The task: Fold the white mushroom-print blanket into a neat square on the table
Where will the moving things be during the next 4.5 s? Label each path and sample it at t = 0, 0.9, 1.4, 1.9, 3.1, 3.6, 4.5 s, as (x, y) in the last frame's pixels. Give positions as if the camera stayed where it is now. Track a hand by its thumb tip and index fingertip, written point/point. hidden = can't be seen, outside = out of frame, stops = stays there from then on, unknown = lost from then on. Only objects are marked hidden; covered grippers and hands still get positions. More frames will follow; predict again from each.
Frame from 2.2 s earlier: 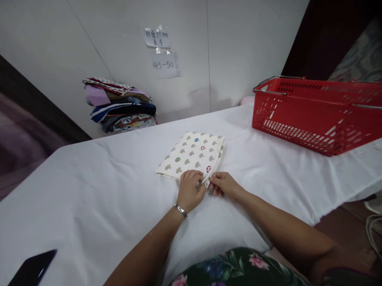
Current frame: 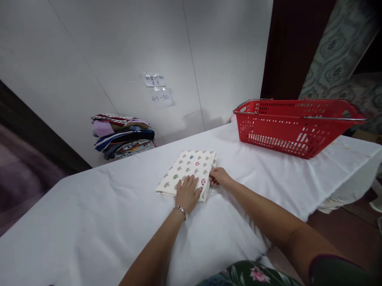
left hand: (200, 188)/(199, 179) (207, 180)/(204, 180) (206, 179)/(204, 181) (206, 177)/(204, 178) (205, 178)/(203, 178) (208, 180)/(206, 177) (208, 180)/(206, 180)
right hand: (208, 174)/(211, 176) (211, 174)/(212, 176) (211, 173)/(213, 175) (213, 173)/(215, 175) (210, 173)/(213, 175) (215, 168)/(215, 169) (212, 164)/(215, 165)

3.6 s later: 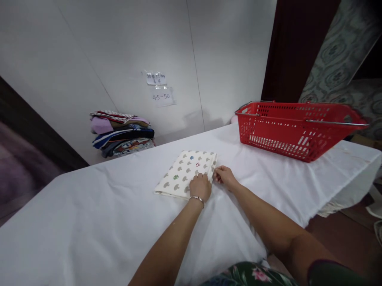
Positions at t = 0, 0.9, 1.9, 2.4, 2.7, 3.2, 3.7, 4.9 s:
left hand: (208, 181)/(207, 179) (208, 182)/(206, 181) (192, 152)/(192, 154) (191, 152)/(191, 155) (189, 151)/(189, 155) (201, 157)/(198, 151) (205, 162)/(205, 155) (188, 165)/(184, 159)
right hand: (215, 170)/(216, 171) (212, 165)/(216, 167) (213, 158)/(216, 160) (212, 156)/(216, 158) (214, 155)/(217, 158) (215, 155)/(217, 158) (206, 158)/(204, 153) (190, 192)/(187, 178)

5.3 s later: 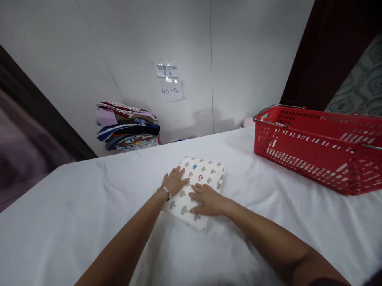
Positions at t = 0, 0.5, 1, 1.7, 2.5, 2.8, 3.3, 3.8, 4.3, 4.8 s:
white mushroom-print blanket: (190, 189) (191, 190) (192, 188) (193, 192) (202, 197) (227, 219) (200, 213) (205, 211) (206, 193) (202, 189)
left hand: (188, 180)/(184, 170) (188, 191)/(187, 182) (200, 231)/(202, 208) (182, 229)/(194, 214) (187, 233)/(193, 215) (184, 229)/(188, 212) (159, 200)/(169, 204) (168, 205)/(170, 204) (179, 208)/(178, 211) (177, 191)/(177, 193)
right hand: (191, 210)/(189, 192) (208, 180)/(206, 173) (223, 165)/(221, 164) (224, 176)/(223, 173) (233, 173)/(230, 159) (235, 141)/(234, 140) (199, 168)/(199, 164) (207, 175)/(210, 168) (193, 186)/(191, 176) (191, 223)/(182, 210)

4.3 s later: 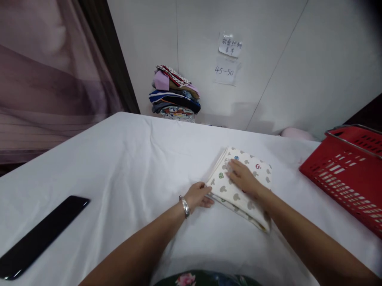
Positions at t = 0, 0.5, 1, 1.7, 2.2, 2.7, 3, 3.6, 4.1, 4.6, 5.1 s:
white mushroom-print blanket: (242, 184) (243, 180) (241, 183) (240, 183) (237, 184) (240, 183) (237, 184) (249, 177) (253, 175) (252, 174) (250, 175)
left hand: (214, 186)/(211, 188) (214, 171)/(213, 173) (225, 161)/(220, 162) (228, 154)/(223, 155) (229, 149)/(223, 152) unknown
right hand: (229, 172)/(228, 163) (227, 204)/(219, 189) (245, 186)/(241, 179) unknown

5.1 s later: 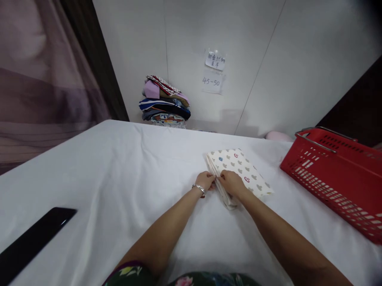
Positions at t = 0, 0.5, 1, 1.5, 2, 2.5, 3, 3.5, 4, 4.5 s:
left hand: (215, 176)/(214, 178) (217, 177)/(215, 180) (216, 177)/(216, 179) (217, 178)/(216, 179) (216, 178)/(216, 179) (215, 176)/(215, 175) (216, 169)/(214, 170) (212, 168)/(212, 169) (211, 159)/(211, 160) (207, 156)/(208, 154)
right hand: (220, 177)/(221, 179) (222, 177)/(221, 178) (223, 180)/(221, 180) (222, 180)/(220, 181) (223, 180)/(221, 180) (224, 180)/(220, 170) (223, 180)/(220, 170) (223, 180)/(219, 172) (217, 180)/(216, 178) (218, 183)/(216, 176)

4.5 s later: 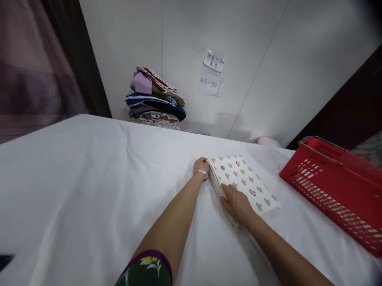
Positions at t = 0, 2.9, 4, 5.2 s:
white mushroom-print blanket: (242, 186) (247, 194) (256, 196) (254, 193)
left hand: (207, 163)/(207, 160) (218, 190)/(211, 181) (232, 203)/(232, 202) (228, 205)/(228, 207)
right hand: (223, 197)/(220, 187) (271, 186)/(270, 180) (252, 217)/(246, 215) (257, 219)/(247, 212)

